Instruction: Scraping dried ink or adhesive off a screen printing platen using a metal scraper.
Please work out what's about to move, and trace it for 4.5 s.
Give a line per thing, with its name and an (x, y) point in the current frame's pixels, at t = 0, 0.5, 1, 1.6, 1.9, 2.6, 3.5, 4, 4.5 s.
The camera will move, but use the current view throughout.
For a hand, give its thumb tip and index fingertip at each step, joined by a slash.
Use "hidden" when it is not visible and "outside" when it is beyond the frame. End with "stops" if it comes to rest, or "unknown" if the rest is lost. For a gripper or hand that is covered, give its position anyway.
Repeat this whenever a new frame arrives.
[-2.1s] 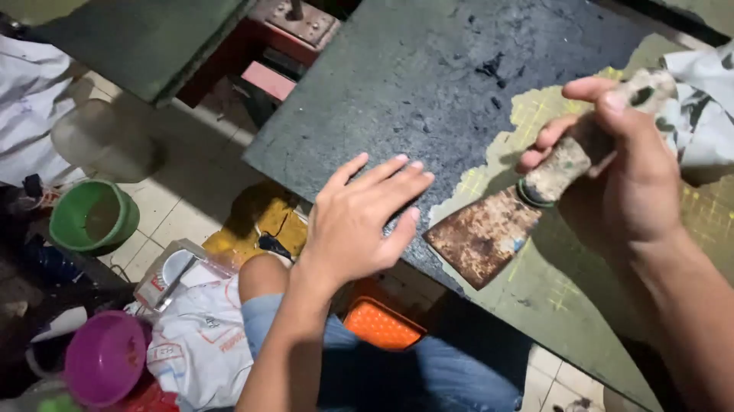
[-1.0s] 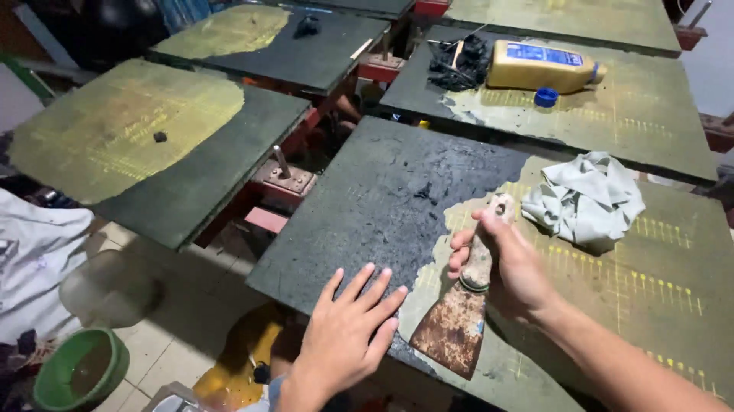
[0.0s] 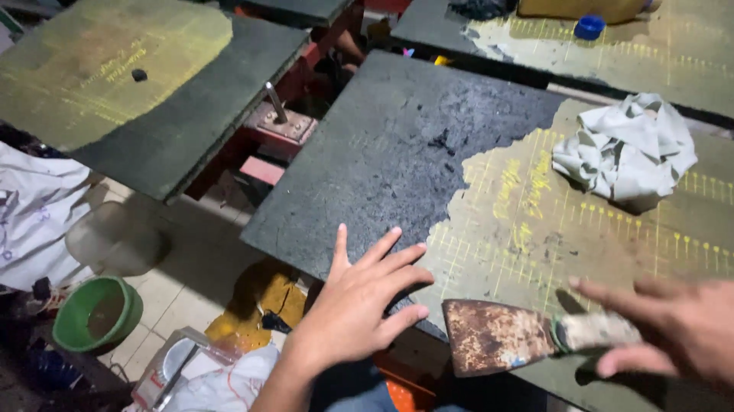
rusty metal scraper: (555, 334) (568, 400) (563, 396) (564, 390) (569, 391) (550, 374) (583, 368) (513, 276) (517, 262)
left hand: (430, 310)/(433, 285) (421, 300)/(424, 249) (421, 298)/(419, 248) (420, 300)/(420, 249) (420, 299)/(420, 248) (413, 295)/(415, 249) (410, 285)/(413, 241) (404, 280)/(419, 254) (408, 282)/(418, 248)
right hand: (605, 375)/(576, 282) outside/(567, 379) outside/(558, 373) outside/(563, 372) outside/(567, 372) (596, 409)/(552, 363) (602, 409)/(562, 351) (528, 303)/(482, 248) (493, 262)/(520, 241)

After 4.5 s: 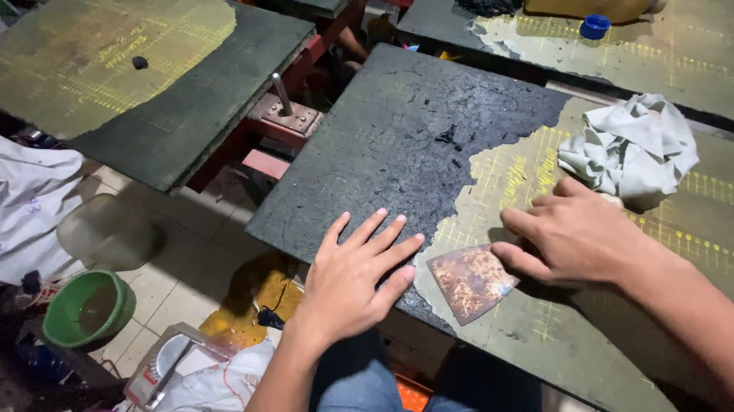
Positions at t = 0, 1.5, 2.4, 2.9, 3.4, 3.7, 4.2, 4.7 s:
rusty metal scraper: (518, 254) (499, 231) (514, 252) (504, 252) (496, 249) (504, 235) (506, 239) (504, 246)
left hand: (413, 271)/(422, 239) (413, 255)/(407, 206) (412, 254)/(408, 207) (414, 265)/(415, 217) (437, 277)/(432, 281) (438, 275)/(435, 279) (436, 274)/(437, 277) (414, 257)/(424, 220)
right hand: (495, 254)/(521, 233) (484, 222)/(523, 213) (497, 245)/(523, 233) (486, 241)/(528, 231) (473, 236)/(510, 214) (550, 137)/(559, 107) (509, 199)/(499, 198) (498, 230)/(494, 232)

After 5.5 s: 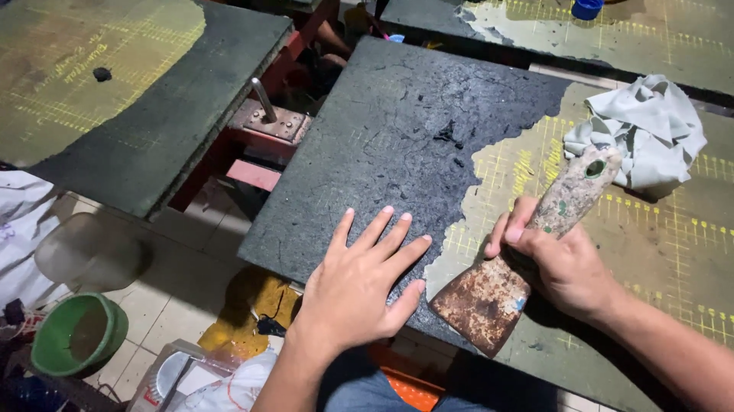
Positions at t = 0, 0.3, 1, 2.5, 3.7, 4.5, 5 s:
rusty metal scraper: (521, 259) (520, 260) (523, 261) (517, 274) (531, 271) (560, 259) (542, 283)
right hand: (512, 233)/(509, 241) (508, 236)/(507, 245) (514, 234)/(512, 249) (499, 256)/(500, 267) (526, 244)/(528, 259) (562, 232)/(566, 244) (534, 257)/(539, 265)

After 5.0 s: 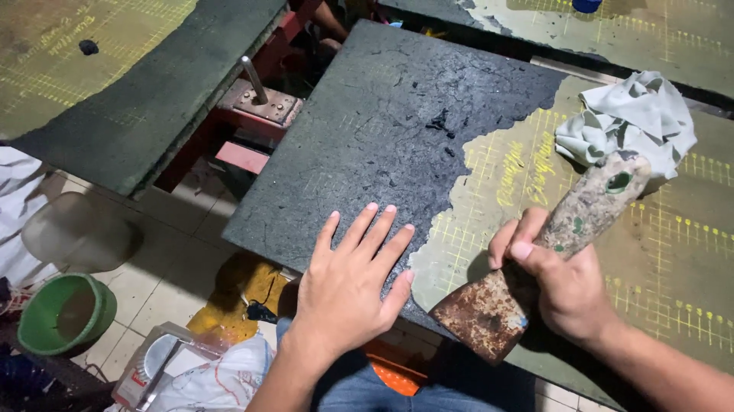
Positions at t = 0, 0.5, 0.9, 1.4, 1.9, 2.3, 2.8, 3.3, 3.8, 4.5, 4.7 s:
rusty metal scraper: (523, 272) (517, 267) (535, 246) (516, 265) (523, 258) (518, 249) (511, 254) (514, 258) (588, 327) (562, 334) (558, 332)
left hand: (410, 274)/(410, 228) (411, 274)/(412, 228) (409, 273)/(410, 230) (414, 284)/(411, 234) (413, 279)/(408, 233) (415, 281)/(418, 243) (441, 296)/(436, 290) (441, 296)/(438, 290) (439, 329)/(445, 316) (435, 333)/(436, 329) (434, 329)/(434, 328)
right hand: (516, 246)/(521, 255) (511, 242)/(513, 251) (541, 221)/(536, 232) (510, 236)/(511, 251) (515, 234)/(521, 245) (508, 227)/(521, 244) (498, 233)/(495, 245) (569, 248)/(529, 229) (604, 358)/(566, 299) (576, 364)/(543, 310) (574, 363)/(542, 312)

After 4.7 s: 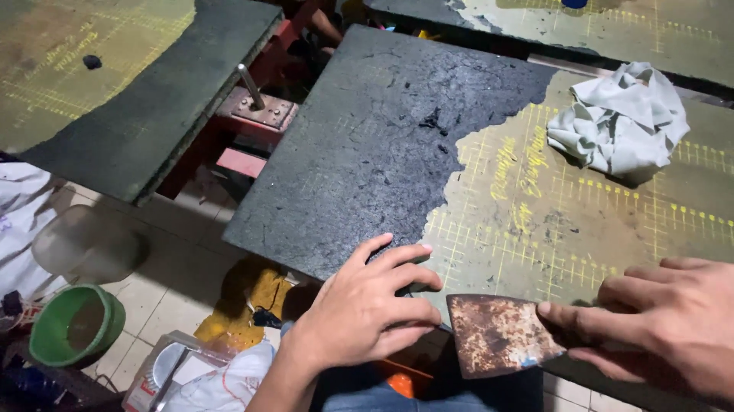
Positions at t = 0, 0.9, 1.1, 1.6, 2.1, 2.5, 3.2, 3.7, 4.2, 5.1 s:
rusty metal scraper: (557, 327) (555, 320) (546, 312) (528, 262) (503, 266) (496, 259) (487, 249) (491, 238) (496, 246) (495, 256)
left hand: (431, 327)/(431, 326) (404, 277)/(396, 277) (393, 268)/(401, 266) (421, 284)/(416, 234) (417, 281)/(421, 233) (440, 289)/(425, 237) (441, 282)/(446, 238) (446, 290)/(448, 242) (444, 295)/(446, 242) (423, 267)/(429, 232)
right hand: (574, 358)/(540, 308) (568, 341)/(529, 298) (560, 330)/(527, 295) (511, 251)/(540, 242) (488, 247)/(516, 249) (474, 236)/(502, 232) (465, 258)/(470, 206) (473, 227)/(490, 211) (484, 239)/(492, 215) (477, 229)/(508, 217)

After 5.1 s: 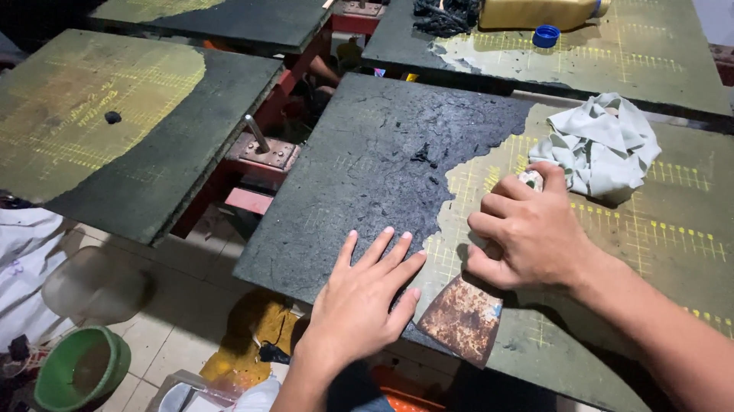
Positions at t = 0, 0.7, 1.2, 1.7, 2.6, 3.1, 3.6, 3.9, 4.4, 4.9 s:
left hand: (420, 289)/(424, 256) (420, 302)/(424, 269) (418, 300)/(425, 268) (418, 292)/(423, 263) (412, 297)/(426, 272) (431, 306)/(432, 286) (422, 301)/(434, 293) (425, 306)/(439, 298) (404, 302)/(424, 282) (402, 289)/(417, 266)
right hand: (467, 251)/(495, 238) (469, 242)/(501, 226) (467, 247)/(499, 231) (464, 248)/(493, 233) (462, 243)/(497, 230) (460, 244)/(491, 235) (480, 239)/(518, 227) (469, 249)/(506, 237) (459, 249)/(477, 240) (474, 255)/(501, 246)

